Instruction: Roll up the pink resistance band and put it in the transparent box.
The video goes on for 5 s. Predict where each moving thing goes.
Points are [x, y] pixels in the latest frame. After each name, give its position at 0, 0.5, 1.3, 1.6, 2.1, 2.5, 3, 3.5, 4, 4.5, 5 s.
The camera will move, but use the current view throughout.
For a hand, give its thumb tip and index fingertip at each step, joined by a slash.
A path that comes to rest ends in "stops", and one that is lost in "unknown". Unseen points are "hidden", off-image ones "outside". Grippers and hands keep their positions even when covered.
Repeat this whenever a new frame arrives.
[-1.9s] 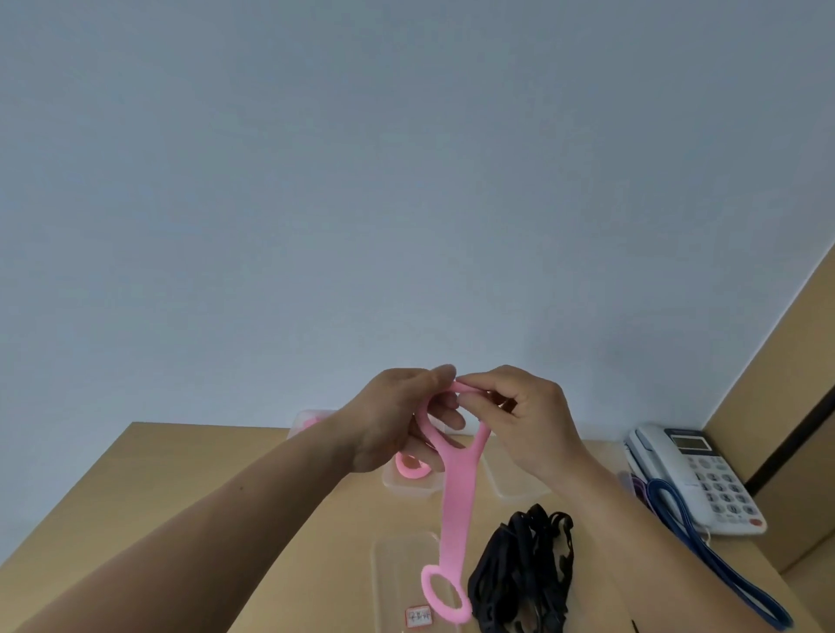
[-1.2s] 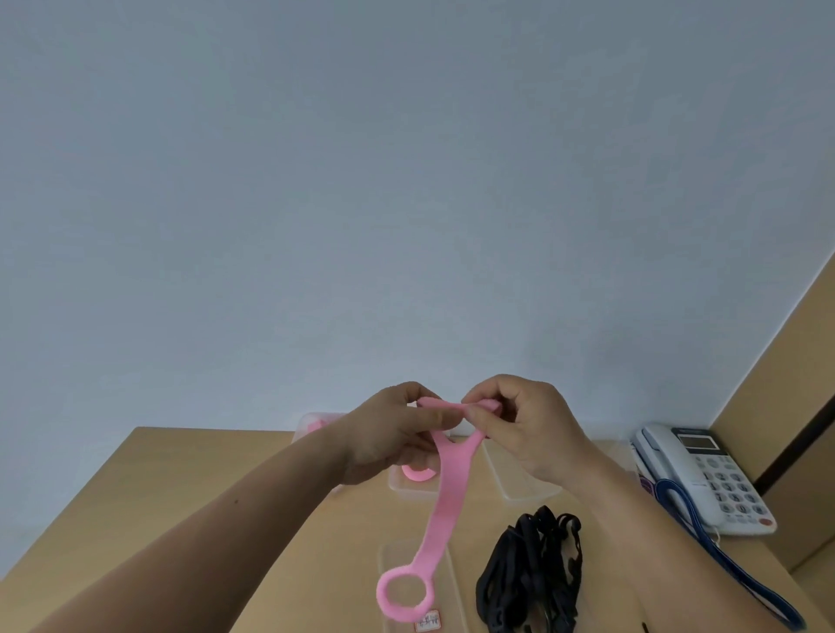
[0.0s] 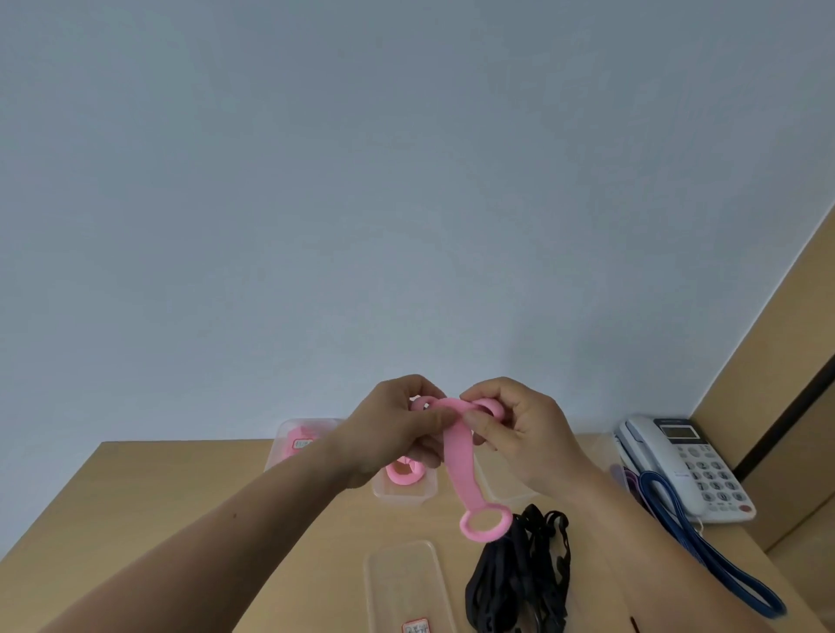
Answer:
pink resistance band: [459, 457] [438, 498] [433, 493] [443, 461] [437, 485] [445, 467] [439, 462] [454, 477] [449, 461] [447, 458] [445, 464]
left hand: [452, 414]/[441, 415] [454, 431]/[445, 416] [444, 440]/[443, 422] [449, 422]/[438, 417] [449, 429]/[446, 404] [446, 432]/[447, 434] [434, 426]/[438, 408] [450, 437]/[442, 420] [454, 434]/[444, 414] [448, 444]/[436, 407] [444, 428]/[440, 421]
right hand: [466, 414]/[463, 403] [463, 428]/[456, 413] [455, 429]/[452, 412] [451, 430]/[445, 408] [453, 409]/[455, 406] [442, 423]/[448, 405] [450, 411]/[452, 408] [460, 421]/[466, 405] [457, 444]/[463, 414] [449, 421]/[453, 424] [445, 448]/[452, 414]

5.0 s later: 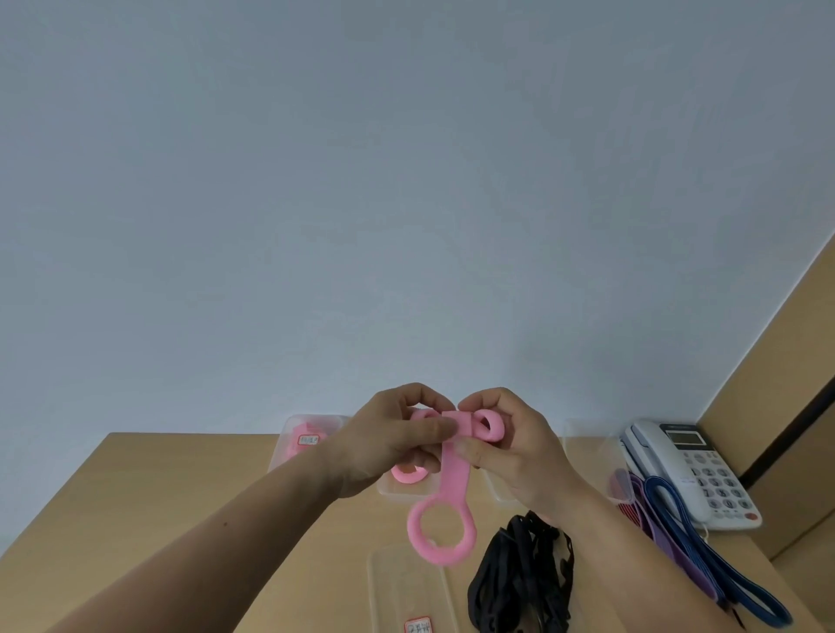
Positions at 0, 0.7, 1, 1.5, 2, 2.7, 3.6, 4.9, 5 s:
pink resistance band: [454, 463] [470, 457] [472, 463] [462, 458] [470, 460] [459, 456] [457, 427] [454, 419] [458, 416]
left hand: [454, 427]/[449, 420] [472, 445]/[460, 404] [466, 446]/[458, 423] [460, 433]/[453, 411] [464, 449]/[459, 411] [464, 432]/[463, 459] [454, 454]/[457, 410] [447, 437]/[446, 417] [459, 437]/[454, 402]
right hand: [455, 447]/[463, 414] [474, 417]/[474, 431] [470, 425]/[473, 414] [467, 430]/[464, 410] [471, 421]/[472, 434] [460, 455]/[463, 424] [451, 435]/[459, 421] [459, 417]/[457, 412] [466, 410]/[462, 405]

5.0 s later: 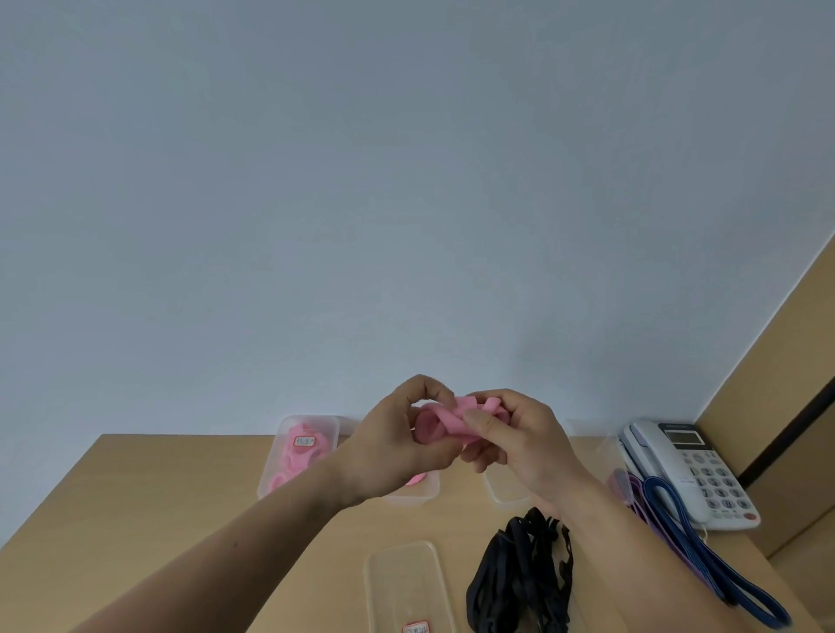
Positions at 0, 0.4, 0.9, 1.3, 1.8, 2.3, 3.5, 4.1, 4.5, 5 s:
pink resistance band: [457, 420] [466, 404] [462, 407] [462, 411] [464, 419] [444, 424] [400, 467] [405, 467] stops
left hand: [458, 442]/[453, 406] [454, 415]/[444, 400] [434, 420]/[440, 412] [457, 421]/[447, 369] [460, 396]/[466, 423] [438, 421]/[435, 425] [378, 471]/[373, 460] [392, 490]/[393, 484] [389, 488]/[391, 486] [395, 472]/[408, 454]
right hand: [465, 414]/[461, 409] [475, 395]/[475, 392] [479, 393]/[471, 403] [473, 404]/[473, 400] [478, 412]/[494, 403] [444, 435]/[446, 409] [408, 467]/[404, 461] [413, 485]/[420, 483] [420, 489]/[416, 480] [417, 470]/[414, 449]

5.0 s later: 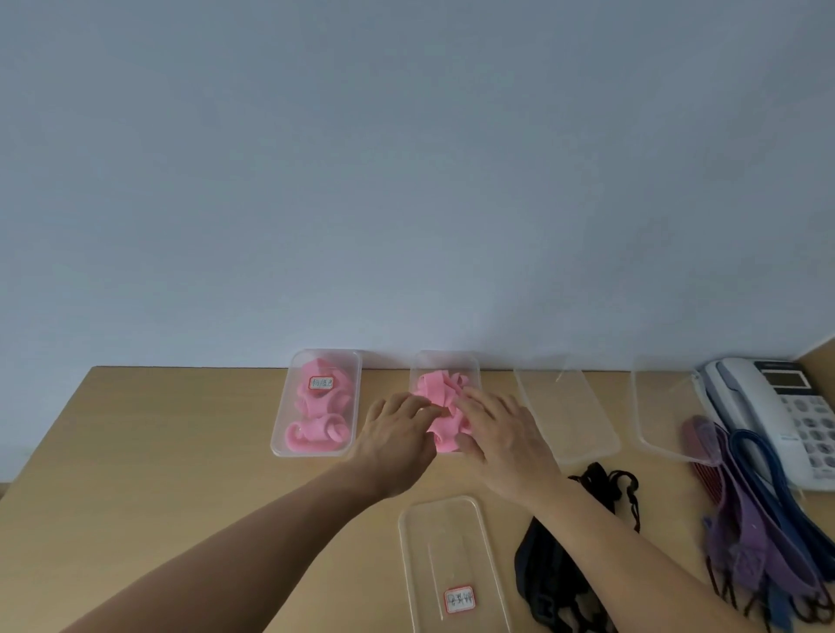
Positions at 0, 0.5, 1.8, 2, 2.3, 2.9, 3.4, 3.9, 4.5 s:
transparent lid with label: [453, 570] [454, 585] [448, 425] [447, 405] [446, 403] [452, 403] stops
left hand: [433, 430]/[447, 405] [400, 494]/[405, 461] [404, 404]/[399, 414] [405, 391]/[401, 401] [406, 388]/[404, 396] [429, 383]/[416, 347] [464, 392]/[440, 358] [473, 399]/[445, 357] [462, 391]/[442, 355]
right hand: [461, 431]/[455, 402] [436, 543]/[473, 506] [447, 381]/[467, 390] [448, 371]/[459, 378] [447, 370]/[460, 374] [449, 370]/[484, 372] [458, 370]/[478, 380] [477, 357]/[469, 374] [478, 417]/[477, 433]

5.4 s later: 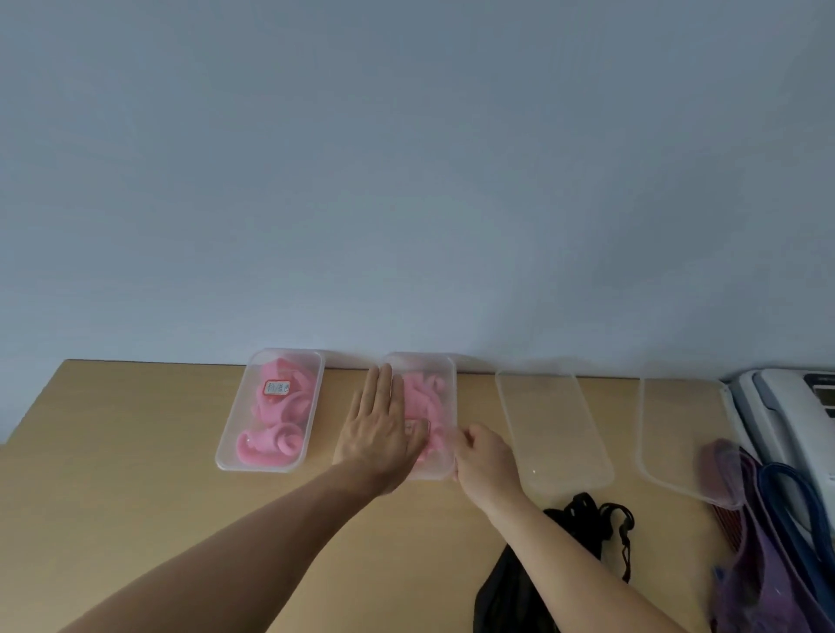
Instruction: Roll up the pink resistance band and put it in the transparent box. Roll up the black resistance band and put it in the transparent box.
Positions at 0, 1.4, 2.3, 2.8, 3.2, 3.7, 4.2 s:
transparent lid with label: [415, 415] [471, 601] stops
black resistance band with hooks: [515, 587] [523, 598] [593, 604] [755, 583] [705, 516] [753, 526] [712, 516]
left hand: [420, 415]/[390, 369] [535, 542]/[532, 513] [685, 599]/outside [805, 441]/[833, 440] [724, 363]/[720, 345] [770, 464]/[743, 425] [672, 415]/[633, 428]
right hand: [445, 424]/[452, 454] [554, 585]/[578, 572] [664, 472]/[656, 485] outside/[778, 392] [772, 367]/[739, 436] outside/[759, 376] [769, 370]/[715, 442]

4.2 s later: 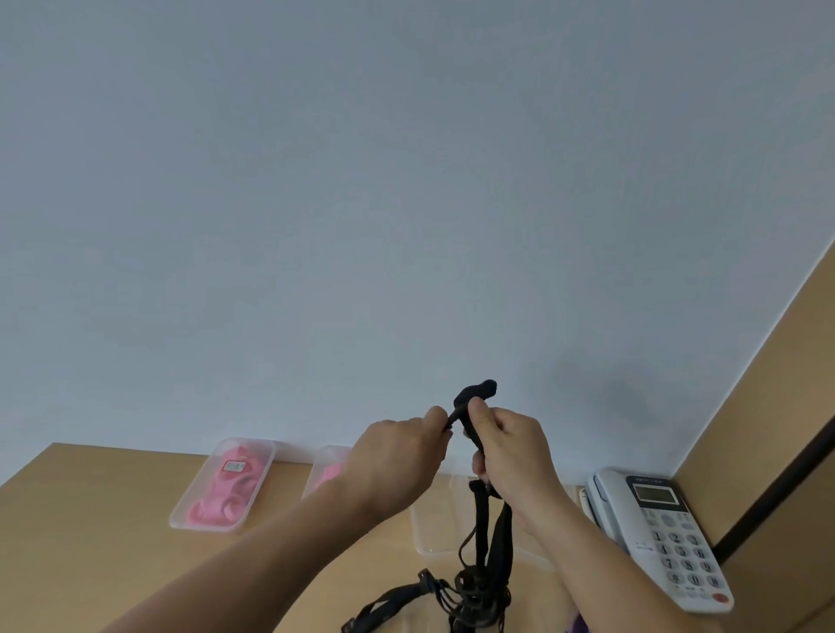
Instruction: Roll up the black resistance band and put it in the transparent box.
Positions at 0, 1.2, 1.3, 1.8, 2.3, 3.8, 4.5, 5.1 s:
black resistance band with hooks: [491, 509] [496, 527] [498, 525] [494, 518] [487, 535] [492, 534] [476, 499] [482, 506]
left hand: [444, 426]/[428, 433] [438, 464]/[445, 451] [460, 436]/[464, 424] [464, 436]/[460, 457] [410, 472]/[426, 462] [449, 444]/[444, 434] [451, 426]/[461, 441] [447, 431]/[442, 429]
right hand: [471, 398]/[470, 446] [477, 412]/[470, 456] [485, 411]/[475, 456] [479, 410]/[461, 452] [459, 423]/[450, 462] [460, 425]/[443, 464] [463, 410]/[453, 452] [465, 412]/[449, 467]

